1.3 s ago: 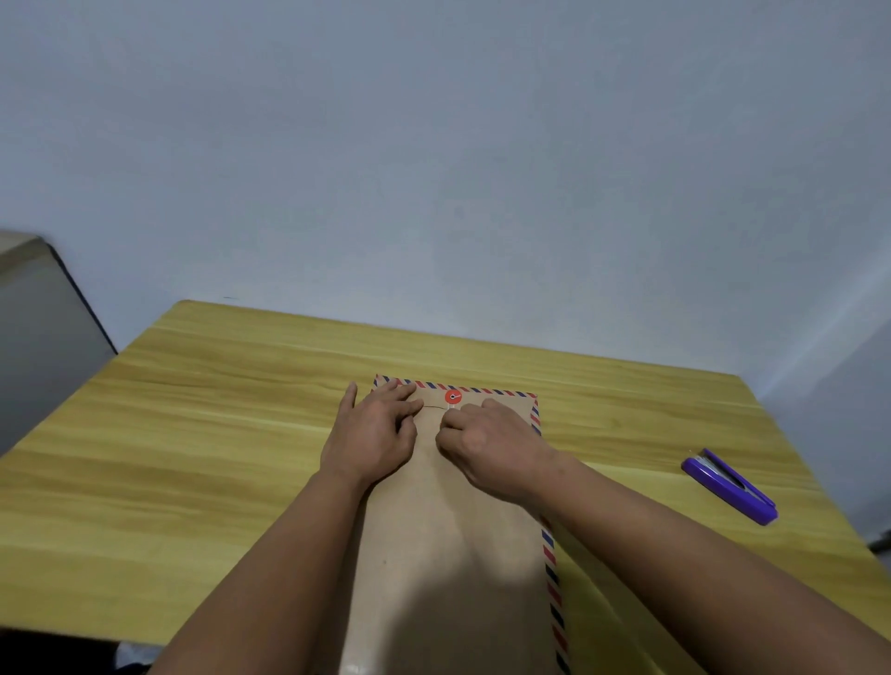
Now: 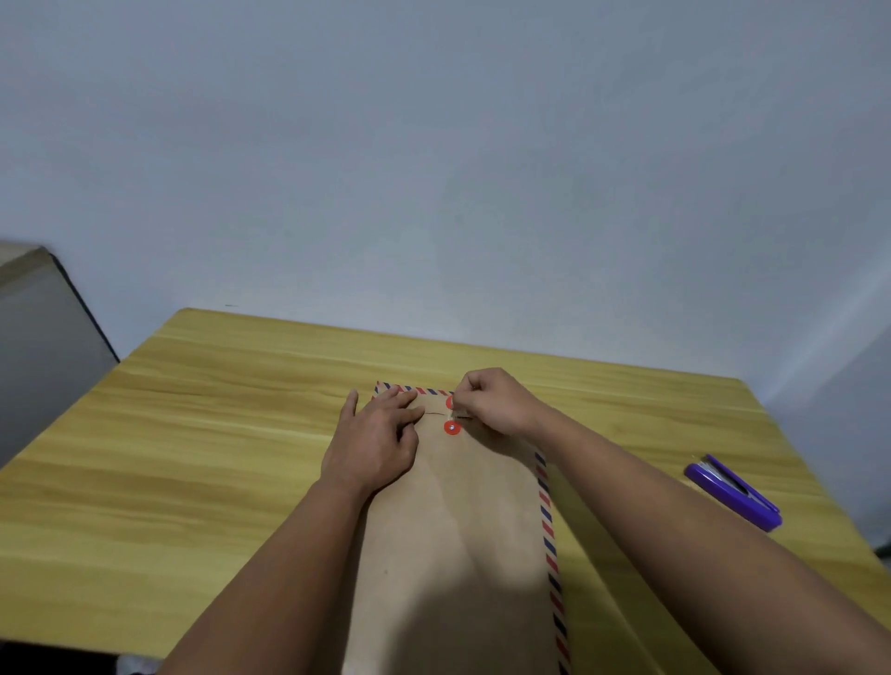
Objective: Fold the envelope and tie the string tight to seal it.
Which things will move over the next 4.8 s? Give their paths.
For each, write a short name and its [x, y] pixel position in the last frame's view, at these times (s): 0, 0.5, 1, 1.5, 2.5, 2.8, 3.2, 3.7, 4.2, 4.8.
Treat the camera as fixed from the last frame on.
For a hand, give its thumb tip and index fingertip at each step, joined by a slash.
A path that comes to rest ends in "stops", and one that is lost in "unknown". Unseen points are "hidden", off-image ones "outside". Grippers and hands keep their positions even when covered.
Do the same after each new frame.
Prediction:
left hand: [407, 426]/[424, 408] [409, 426]/[425, 409] [408, 428]/[425, 409] [408, 428]/[425, 408] [409, 428]/[427, 409] [408, 427]/[427, 409] [409, 427]/[427, 412] [409, 427]/[426, 409] [409, 426]/[426, 409] [428, 423]/[425, 392]
right hand: [456, 402]/[463, 409] [479, 412]/[484, 423] [476, 439]/[477, 444] [452, 425]/[451, 437] [457, 391]/[455, 403] [451, 389]/[451, 396] [451, 391]/[452, 400] [448, 395]/[460, 402] [471, 391]/[470, 395] [527, 425]/[544, 427]

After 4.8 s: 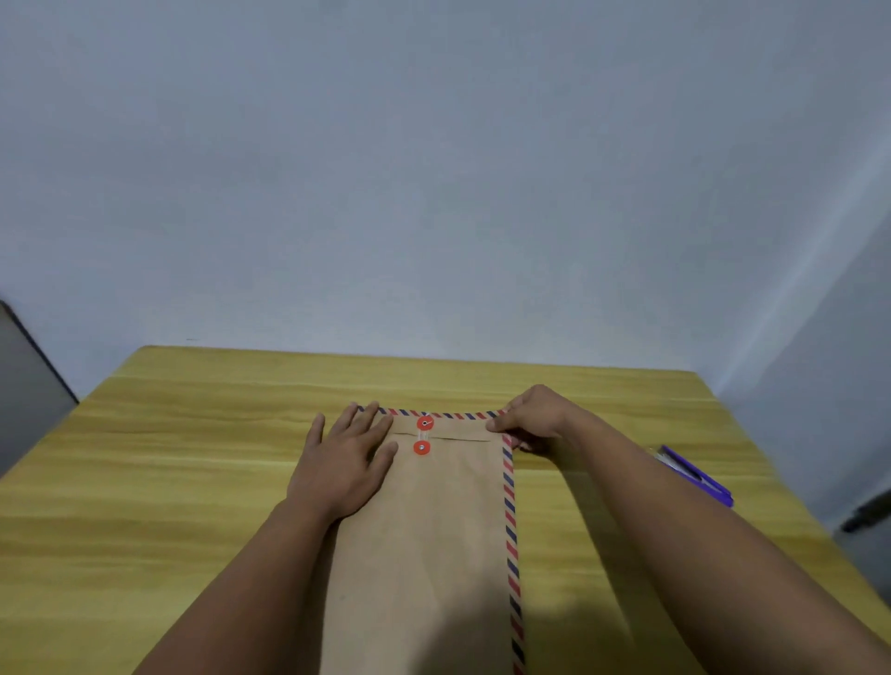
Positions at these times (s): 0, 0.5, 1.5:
brown string-tie envelope with striped border: [422, 548] [440, 512] [460, 468]
left hand: [391, 440]/[389, 410] [519, 423]/[467, 371] [366, 349]/[362, 296]
right hand: [491, 433]/[506, 434] [511, 353]/[511, 355] [563, 365]/[569, 334]

